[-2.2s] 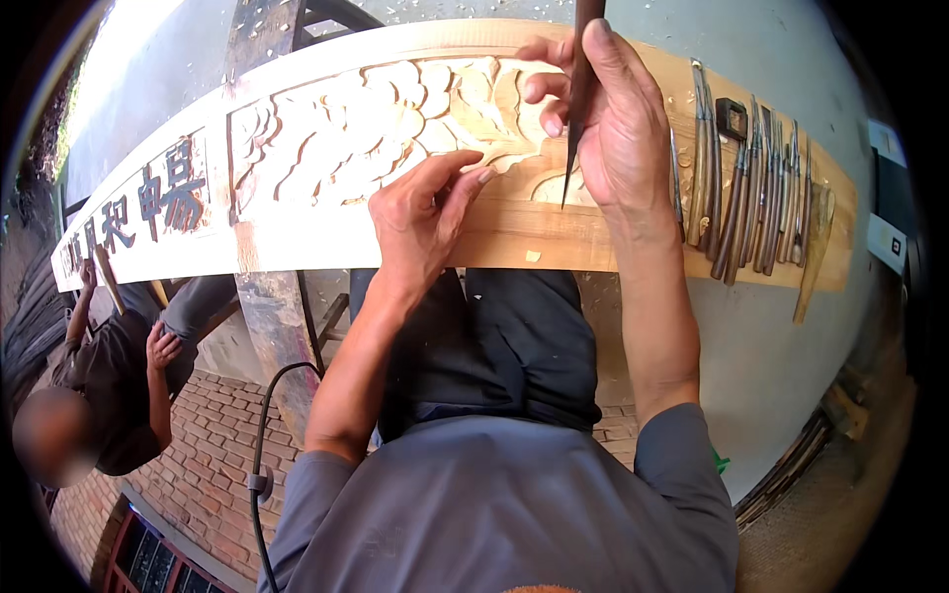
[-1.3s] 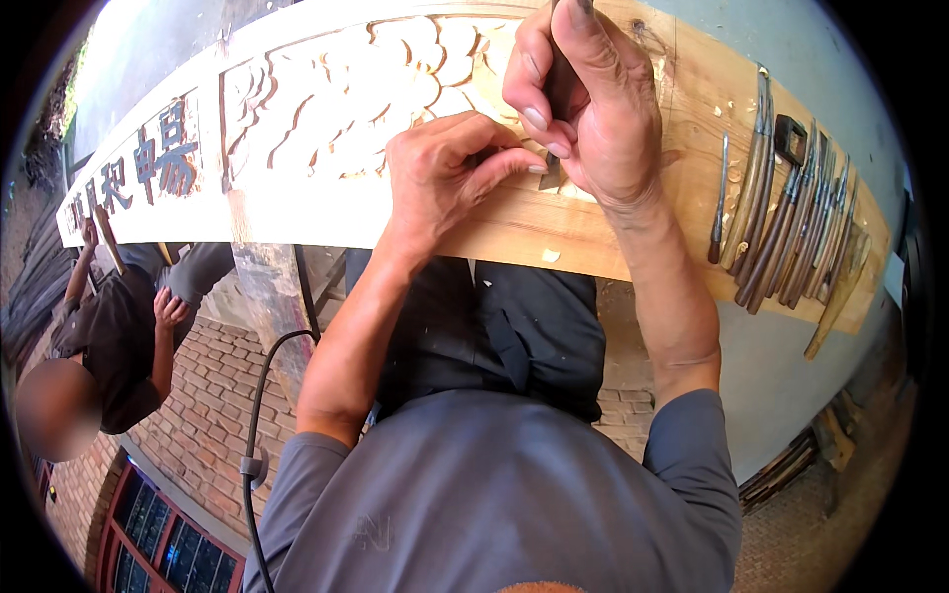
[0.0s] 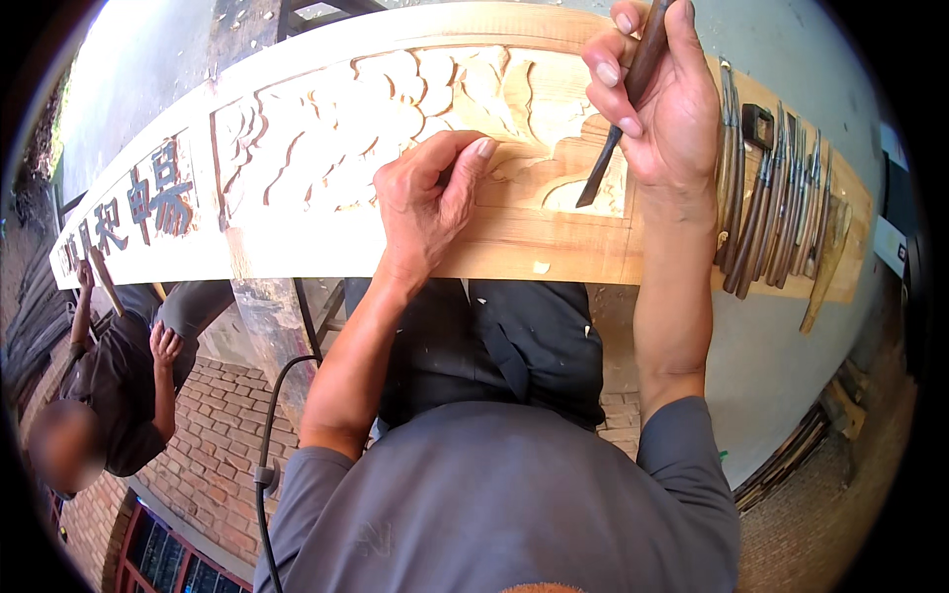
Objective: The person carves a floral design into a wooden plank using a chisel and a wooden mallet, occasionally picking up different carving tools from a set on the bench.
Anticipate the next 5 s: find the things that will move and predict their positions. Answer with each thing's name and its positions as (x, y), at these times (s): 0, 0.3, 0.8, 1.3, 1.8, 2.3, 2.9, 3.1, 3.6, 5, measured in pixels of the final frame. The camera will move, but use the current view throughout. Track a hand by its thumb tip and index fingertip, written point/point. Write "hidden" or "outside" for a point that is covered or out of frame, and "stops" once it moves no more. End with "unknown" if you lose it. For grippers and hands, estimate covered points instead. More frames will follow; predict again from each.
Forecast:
flat chisel with brown wooden handle: (638, 82) (811, 156) (833, 155) (774, 234) (454, 338) (475, 322) (481, 321) (477, 321) (472, 311) (464, 281)
left hand: (484, 143)/(479, 148) (476, 147)/(475, 151) (471, 143)/(467, 145) (512, 208)/(508, 191) (516, 267)/(521, 231) (526, 258)/(520, 224) (517, 255)/(520, 223) (513, 252)/(519, 221) (423, 293)/(487, 237) (471, 243)/(495, 239)

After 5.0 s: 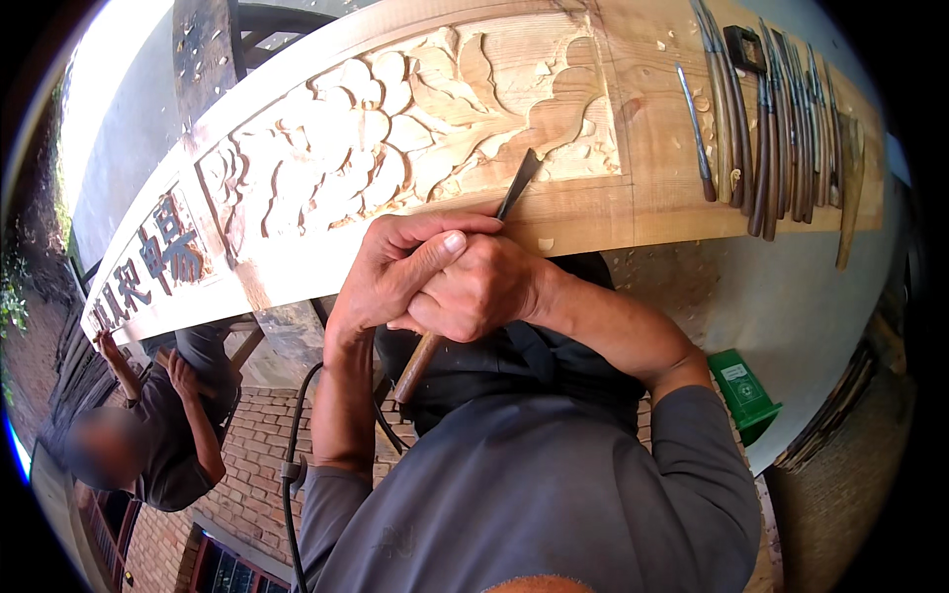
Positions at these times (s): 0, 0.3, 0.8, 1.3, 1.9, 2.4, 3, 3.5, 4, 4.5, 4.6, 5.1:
flat chisel with brown wooden handle: (467, 274) (463, 267) (454, 266) (465, 275) (465, 249) (479, 246) (501, 321) (512, 321) (487, 301) (477, 288) (477, 288) (470, 271)
left hand: (463, 234)/(489, 225) (458, 222)/(488, 221) (361, 364)/(412, 248) (354, 394)/(406, 269) (329, 324)/(409, 245) (297, 279)/(413, 229) (526, 250)/(508, 212) (540, 249)/(516, 210) (407, 328)/(434, 268) (425, 421)/(422, 274) (423, 421)/(418, 275) (393, 384)/(407, 272)
right hand: (407, 303)/(436, 293) (398, 293)/(428, 287) (405, 280)/(428, 278) (411, 301)/(424, 300) (419, 274)/(437, 277) (404, 263)/(442, 270) (442, 397)/(499, 367) (458, 396)/(502, 364) (423, 363)/(477, 342) (413, 342)/(454, 330) (411, 338)/(452, 328) (407, 321)/(427, 311)

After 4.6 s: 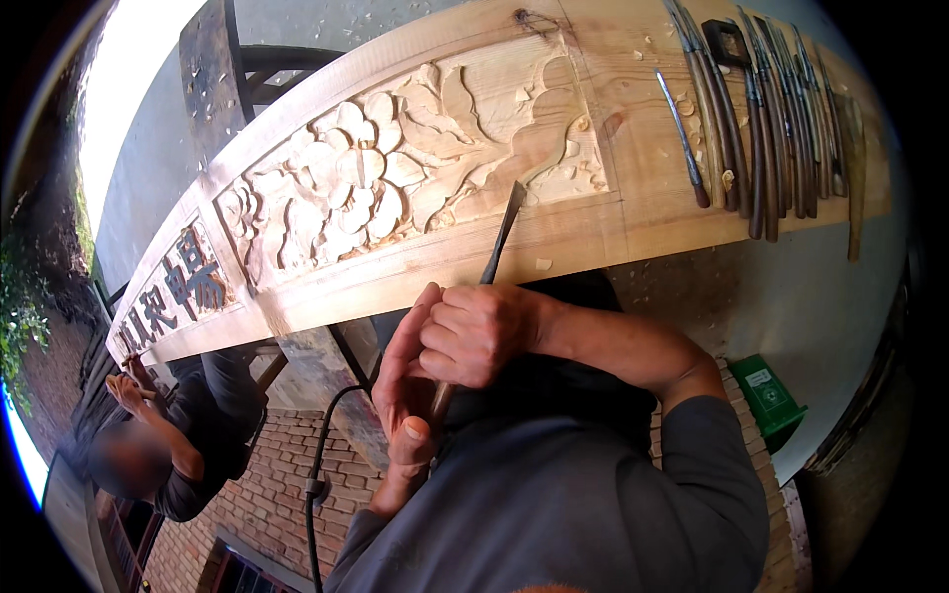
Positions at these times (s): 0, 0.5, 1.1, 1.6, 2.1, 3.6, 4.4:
flat chisel with brown wooden handle: (474, 311) (469, 295) (480, 305) (471, 287) (462, 271) (491, 261) (615, 347)
left hand: (418, 434)/(421, 301) (393, 402)/(412, 298) (438, 426)/(439, 316) (431, 377)/(427, 299) (414, 328)/(420, 279) (403, 294)/(436, 265) (588, 284)/(608, 253)
right hand: (417, 360)/(454, 349) (412, 344)/(431, 334) (438, 352)/(453, 347) (429, 322)/(430, 323) (430, 304)/(444, 305) (453, 304)/(466, 302) (580, 383)/(611, 336)

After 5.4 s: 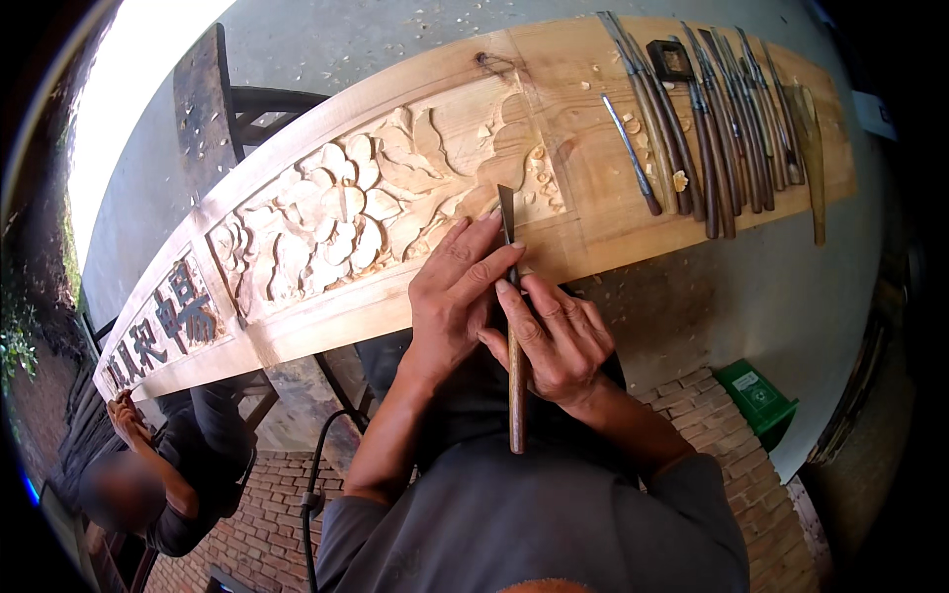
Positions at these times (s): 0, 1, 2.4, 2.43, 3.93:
flat chisel with brown wooden handle: (515, 314) (484, 301) (475, 287) (475, 287) (487, 273)
left hand: (500, 276)/(514, 244) (453, 381)/(455, 369) (441, 366)/(451, 342) (441, 367)/(451, 342) (459, 361)/(469, 331)
right hand: (494, 324)/(508, 285) (441, 328)/(460, 307) (451, 319)/(470, 309) (452, 319)/(469, 310) (435, 324)/(435, 307)

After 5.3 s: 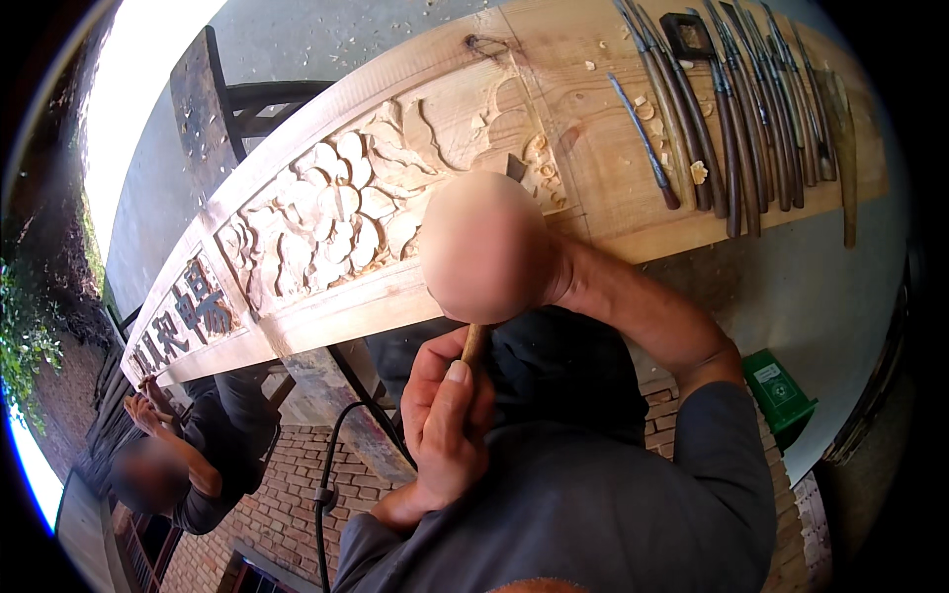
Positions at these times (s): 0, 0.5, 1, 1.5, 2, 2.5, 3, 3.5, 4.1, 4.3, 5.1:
flat chisel with brown wooden handle: (488, 267) (483, 251) (474, 234) (482, 256) (471, 233) (488, 269) (492, 274) (488, 270) (486, 262) (477, 250) (460, 215)
left hand: (455, 361)/(476, 331) (436, 333)/(461, 313) (411, 290)/(441, 278) (438, 338)/(458, 319) (419, 292)/(435, 273) (475, 364)/(473, 319) (485, 370)/(476, 329) (475, 365)/(468, 326) (465, 353)/(464, 317) (449, 339)/(452, 303) (401, 287)/(419, 257)
right hand: (457, 301)/(462, 284) (440, 267)/(464, 260) (436, 257)/(460, 242) (444, 288)/(447, 272) (434, 238)/(443, 227) (431, 291)/(453, 273) (441, 291)/(491, 276) (437, 285)/(485, 271) (434, 276)/(482, 264) (431, 264)/(472, 256) (417, 228)/(448, 223)

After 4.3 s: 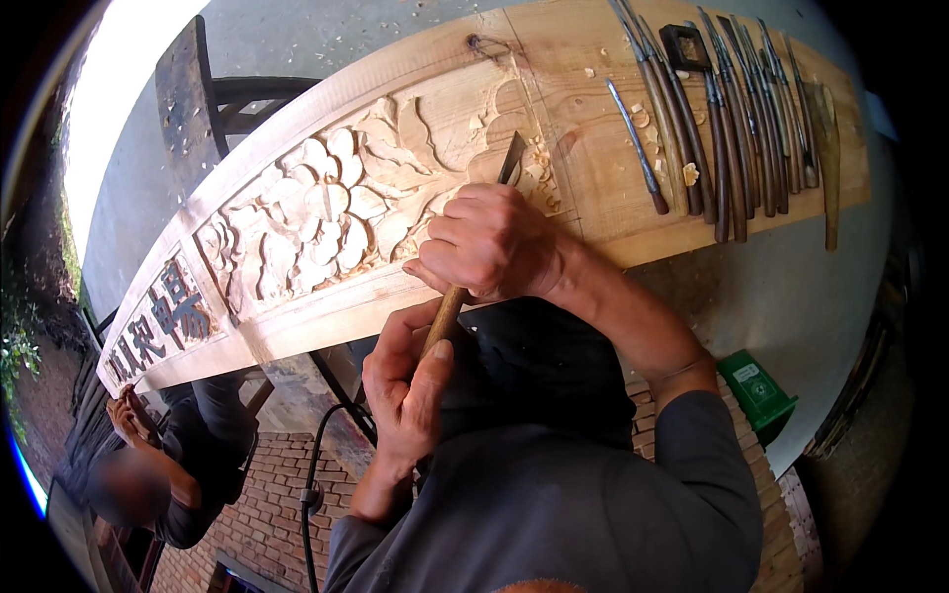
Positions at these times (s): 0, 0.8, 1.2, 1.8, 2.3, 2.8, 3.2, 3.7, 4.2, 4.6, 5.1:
flat chisel with brown wooden handle: (470, 252) (452, 216) (479, 325) (581, 317) (656, 299) (636, 229) (631, 164) (609, 150) (598, 140) (573, 138) (599, 138)
left hand: (443, 344)/(443, 307) (391, 290)/(409, 259) (365, 379)/(400, 320) (430, 271)/(427, 268) (539, 320)/(519, 309) (614, 262)/(613, 195) (620, 191)/(616, 135) (609, 174)/(600, 113) (612, 158)/(588, 128) (590, 147)/(567, 134) (612, 161)/(588, 110)
right hand: (421, 267)/(465, 258) (407, 229)/(441, 225) (453, 311)/(490, 320) (534, 320)/(564, 307) (654, 290)/(640, 282) (701, 203)/(679, 205) (800, 101)/(757, 158) (768, 61)/(734, 134) (723, 28)/(713, 102) outside/(676, 77) (727, 20)/(718, 100)

